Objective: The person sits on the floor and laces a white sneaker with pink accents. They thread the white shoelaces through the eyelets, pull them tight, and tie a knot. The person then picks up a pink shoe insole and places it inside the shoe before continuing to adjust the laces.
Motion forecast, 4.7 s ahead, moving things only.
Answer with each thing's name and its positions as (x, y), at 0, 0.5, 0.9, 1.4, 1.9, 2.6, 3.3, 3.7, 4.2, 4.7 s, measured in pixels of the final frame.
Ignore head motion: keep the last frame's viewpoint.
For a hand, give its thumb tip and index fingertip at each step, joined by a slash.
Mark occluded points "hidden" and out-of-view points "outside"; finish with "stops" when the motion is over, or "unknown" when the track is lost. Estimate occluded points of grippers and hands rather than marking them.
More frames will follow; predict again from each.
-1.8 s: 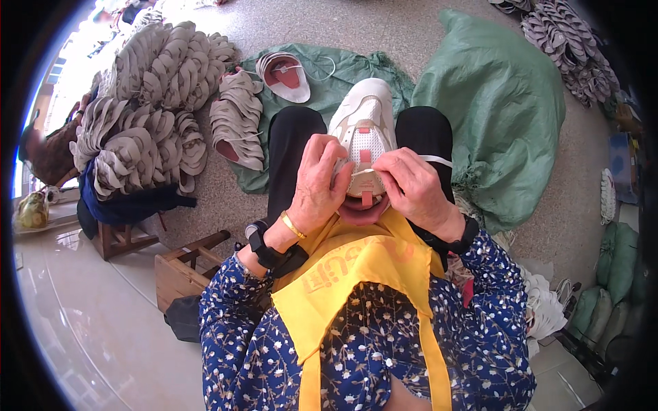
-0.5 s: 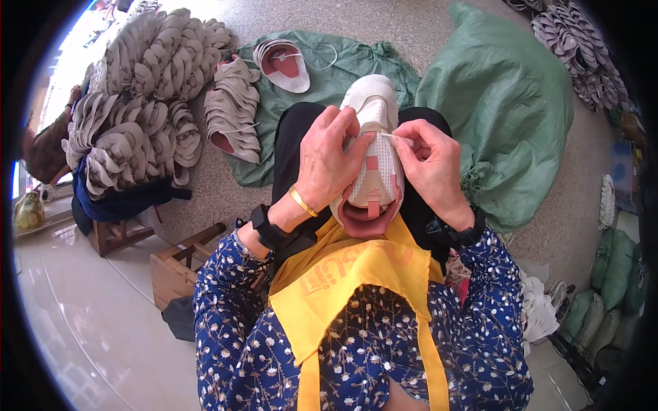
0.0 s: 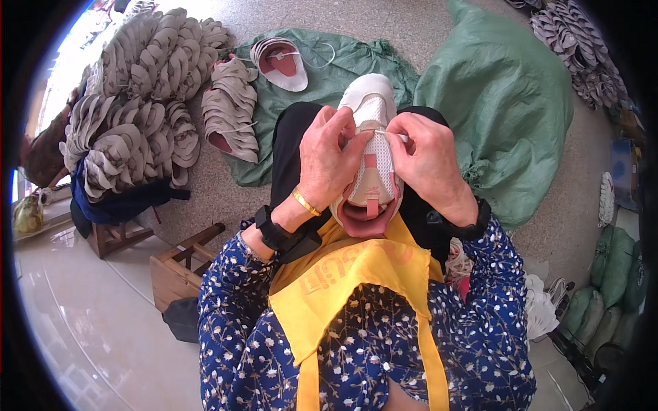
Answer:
white shoelace: (382, 132) (377, 132) (376, 130) (364, 137) (364, 132) (358, 130) (362, 130) (363, 128) (359, 121) (364, 119)
left hand: (366, 136)/(350, 133) (365, 133)/(345, 136) (363, 133)/(346, 135) (358, 142)/(347, 135) (356, 137)/(352, 132) (283, 126)/(281, 126) (303, 137)/(300, 133) (282, 141)/(279, 138) (143, 176)/(142, 177) (133, 194)/(134, 193)
right hand: (393, 133)/(396, 132) (387, 130)/(390, 129) (379, 129)/(380, 127) (376, 135)/(382, 131) (371, 134)/(376, 127) (400, 141)/(397, 129) (411, 136)/(408, 128) (443, 144)/(441, 139) (495, 156)/(491, 149) (541, 174)/(538, 167)

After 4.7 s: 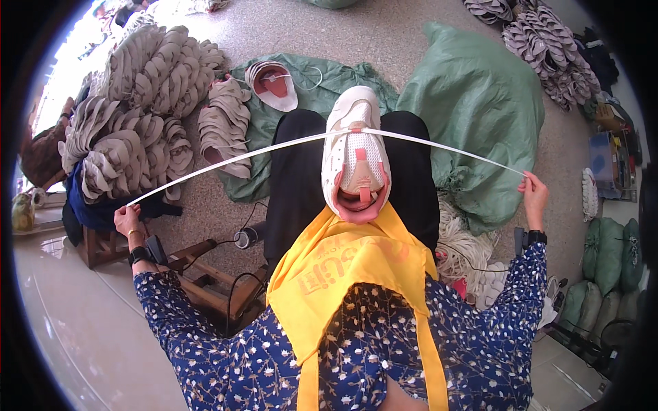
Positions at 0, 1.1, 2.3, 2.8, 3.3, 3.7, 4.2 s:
left hand: (128, 203)/(129, 203) (120, 199)/(121, 201) (306, 180)/(300, 184) (324, 138)/(318, 139) (332, 130)/(329, 135) (338, 128)/(331, 131) (340, 135)/(338, 133)
right hand: (527, 177)/(525, 170) (540, 192)/(538, 194) (402, 157)/(399, 148) (382, 128)/(378, 111) (376, 129)/(376, 123) (373, 131)/(372, 123) (374, 133)/(370, 122)

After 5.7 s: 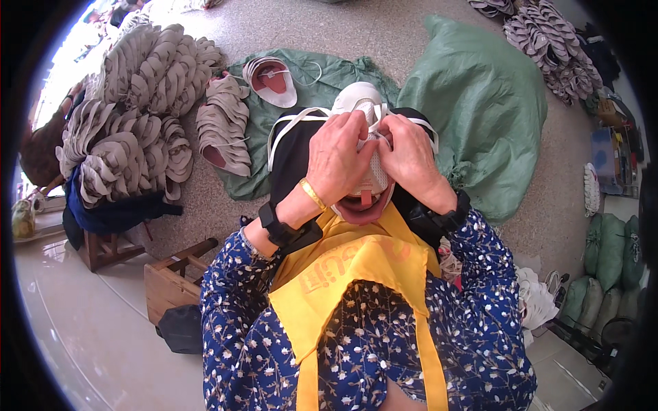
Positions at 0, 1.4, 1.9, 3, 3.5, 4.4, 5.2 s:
white sneaker with pink accents: (363, 152) (367, 151) (359, 151) (357, 152) (357, 152) (364, 153) (376, 160)
white shoelace: (370, 127) (378, 118) (360, 132) (353, 136) (353, 136) (400, 155) (398, 131)
left hand: (370, 141)/(359, 134) (367, 144)/(367, 129) (327, 165)/(326, 155) (340, 145)/(339, 125) (343, 135)/(341, 125) (355, 141)/(354, 129) (392, 127)/(386, 130)
right hand: (382, 139)/(382, 131) (379, 136)/(384, 131) (380, 137)/(388, 131) (360, 144)/(359, 141) (357, 140)/(357, 134) (456, 189)/(465, 197) (405, 120)/(394, 115)

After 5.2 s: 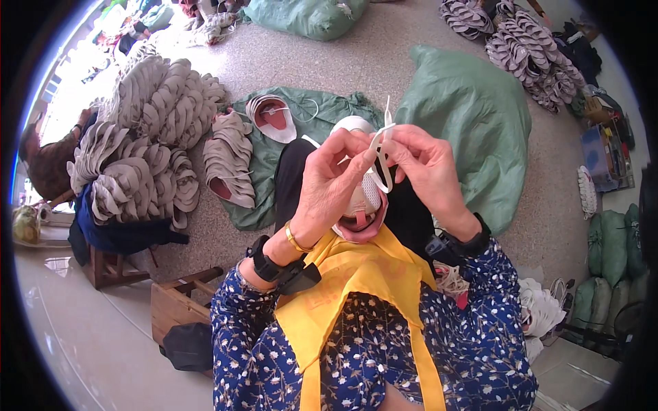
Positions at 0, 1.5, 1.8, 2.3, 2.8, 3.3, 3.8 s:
white shoelace: (380, 154) (367, 145) (372, 118) (376, 125) (379, 130) (370, 111) (417, 131)
left hand: (374, 150)/(370, 154) (360, 170)/(355, 140) (361, 169)/(354, 144) (356, 164)/(351, 143) (335, 164)/(330, 157) (334, 153)/(331, 147) (324, 155)/(315, 155)
right hand: (386, 144)/(377, 141) (354, 99)/(354, 113) (370, 21)/(368, 58) unknown

